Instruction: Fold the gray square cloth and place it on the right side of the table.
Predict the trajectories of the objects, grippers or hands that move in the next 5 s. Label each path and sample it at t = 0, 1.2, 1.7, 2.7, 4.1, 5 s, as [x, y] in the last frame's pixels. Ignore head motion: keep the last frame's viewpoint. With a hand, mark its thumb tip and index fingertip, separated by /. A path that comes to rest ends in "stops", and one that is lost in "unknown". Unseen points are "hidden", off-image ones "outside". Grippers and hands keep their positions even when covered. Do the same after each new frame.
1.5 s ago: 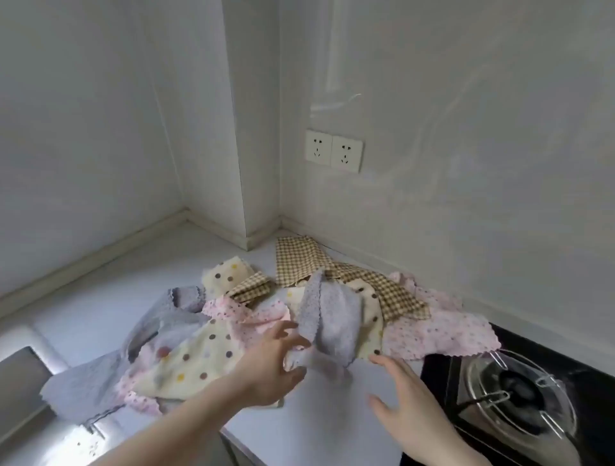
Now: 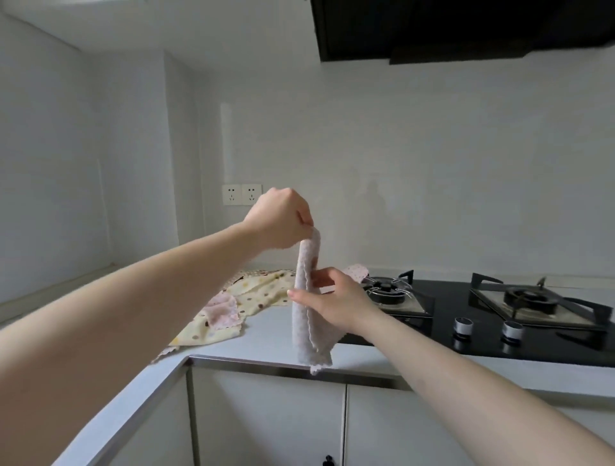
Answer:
gray speckled square cloth: [312, 312] [333, 270] [338, 349] [336, 340] [321, 340] [320, 339]
left hand: [308, 228]/[312, 228] [286, 222]/[290, 222] [293, 348]/[292, 348] [300, 323]/[294, 322] [287, 319]/[291, 317] [308, 326]/[299, 328]
right hand: [288, 289]/[308, 274] [377, 241]/[374, 247] [381, 338]/[388, 350] [376, 320]/[382, 315] [316, 308]/[322, 302] [332, 314]/[338, 312]

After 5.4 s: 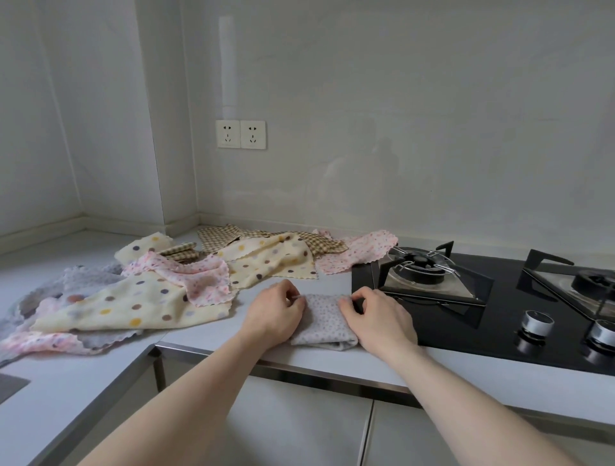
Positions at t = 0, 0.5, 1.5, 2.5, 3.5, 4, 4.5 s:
gray speckled square cloth: [323, 322] [325, 317] [321, 311] [327, 305] outside outside outside
left hand: [302, 294]/[297, 297] [302, 305]/[301, 297] [293, 294]/[296, 312] [304, 297]/[298, 296] [587, 156]/[572, 156] outside outside
right hand: [343, 294]/[351, 301] [347, 300]/[353, 303] [347, 315]/[346, 322] [340, 312]/[349, 306] outside outside outside

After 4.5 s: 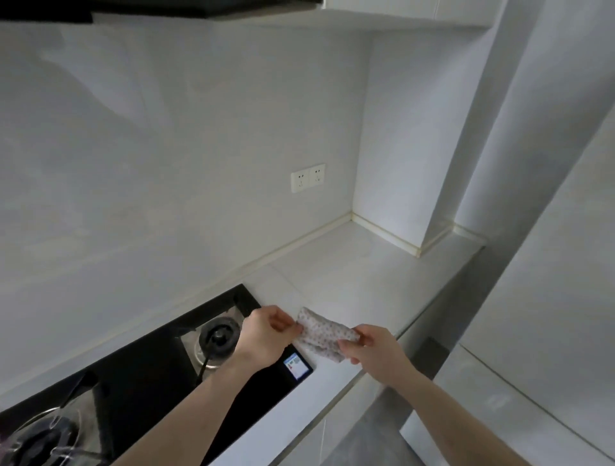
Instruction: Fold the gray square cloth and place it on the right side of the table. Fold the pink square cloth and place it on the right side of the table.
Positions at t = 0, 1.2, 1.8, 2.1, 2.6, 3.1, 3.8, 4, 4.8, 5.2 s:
gray speckled square cloth: [325, 334] [378, 256] [384, 243] [376, 228] [369, 216] [371, 217] hidden hidden hidden hidden
left hand: [300, 330]/[291, 331] [322, 251]/[324, 249] [332, 236]/[333, 236] [328, 229]/[329, 228] [320, 236]/[321, 235] [314, 240]/[314, 239] [226, 363]/[221, 357] [164, 465]/[157, 457] outside outside
right hand: [341, 344]/[346, 352] [384, 268]/[383, 270] [386, 257]/[390, 256] [379, 240]/[380, 242] [372, 226]/[372, 226] [353, 248]/[358, 246] [247, 319]/[229, 305] [206, 380]/[180, 361] outside outside

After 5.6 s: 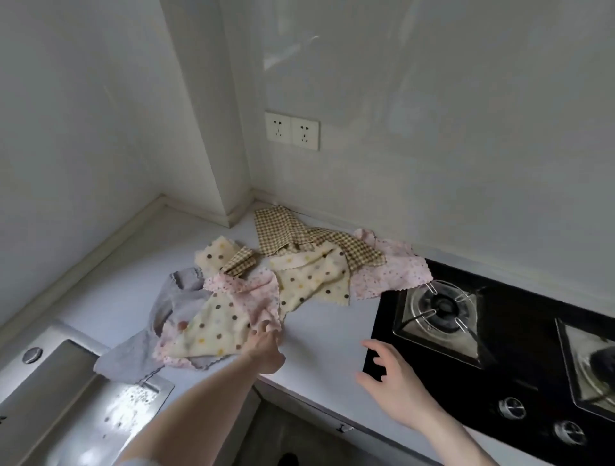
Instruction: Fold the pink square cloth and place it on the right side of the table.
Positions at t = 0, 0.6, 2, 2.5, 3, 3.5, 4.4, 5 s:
pink floral square cloth: [257, 299] [316, 292] [305, 338] [306, 332] [320, 361] [326, 376] [328, 378] [328, 386]
left hand: [279, 354]/[280, 335] [281, 268]/[283, 260] [312, 277]/[326, 264] [294, 264]/[302, 252] [282, 321]/[290, 309] [280, 326]/[280, 327] [289, 352]/[297, 351] [285, 382]/[296, 372]
right hand: [358, 372]/[361, 342] [338, 341]/[343, 315] [308, 341]/[308, 338] [297, 326]/[314, 330] [323, 372]/[341, 370] [360, 390]/[382, 404] [376, 393]/[369, 392] [359, 411]/[369, 406]

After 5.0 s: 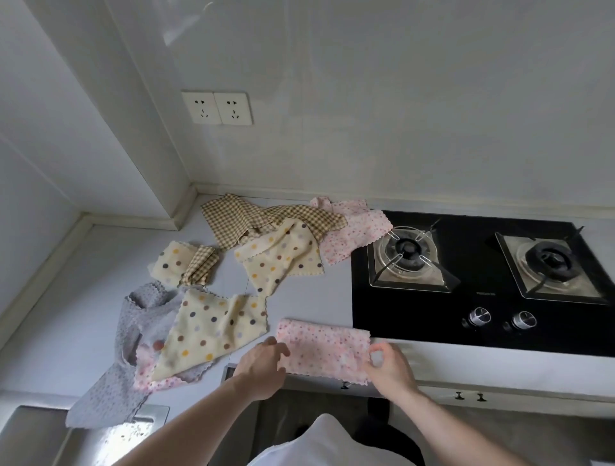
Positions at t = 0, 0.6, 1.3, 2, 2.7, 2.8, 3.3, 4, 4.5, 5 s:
pink floral square cloth: [324, 351] [332, 347] [308, 350] [317, 348] [310, 334] [308, 333] [311, 344] [339, 324] [557, 320] outside
left hand: [285, 362]/[292, 349] [309, 385]/[325, 352] [277, 358]/[284, 340] [309, 328]/[310, 325] [291, 335]/[302, 329] [286, 336]/[297, 326] [293, 337]/[289, 328] [324, 321]/[318, 320] [533, 303]/[516, 304] outside
right hand: [360, 360]/[367, 353] [364, 335]/[365, 340] [307, 341]/[309, 337] [331, 332]/[336, 313] [321, 345]/[318, 340] [317, 348]/[313, 342] [321, 356]/[318, 348] [350, 339]/[351, 312] [585, 328]/[574, 316] outside

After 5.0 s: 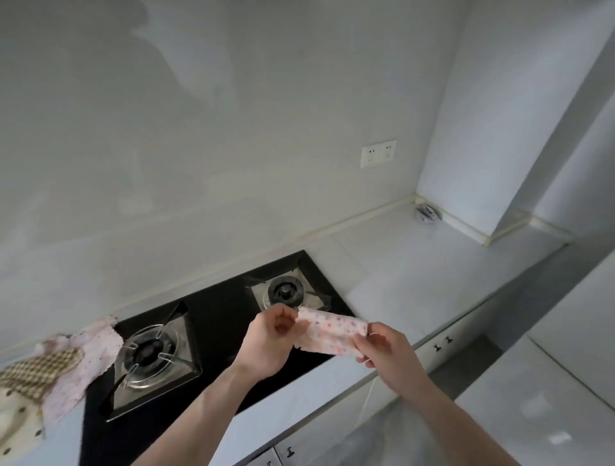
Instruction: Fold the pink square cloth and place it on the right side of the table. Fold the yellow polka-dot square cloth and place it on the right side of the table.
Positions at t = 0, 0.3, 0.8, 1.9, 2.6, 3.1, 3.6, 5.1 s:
pink floral square cloth: [331, 332] [364, 295] [391, 251] [450, 242] [444, 229] [433, 217] [438, 211] hidden
left hand: [306, 323]/[300, 324] [343, 280]/[338, 281] [375, 238]/[372, 238] [383, 264]/[364, 250] [384, 269]/[362, 241] [382, 269]/[363, 239] [381, 269]/[363, 240] outside/[277, 455]
right hand: [353, 336]/[354, 337] [385, 300]/[389, 307] [406, 262]/[406, 265] [452, 251]/[454, 252] [442, 227]/[441, 226] [432, 214]/[429, 213] [440, 226]/[431, 215] [321, 410]/[294, 408]

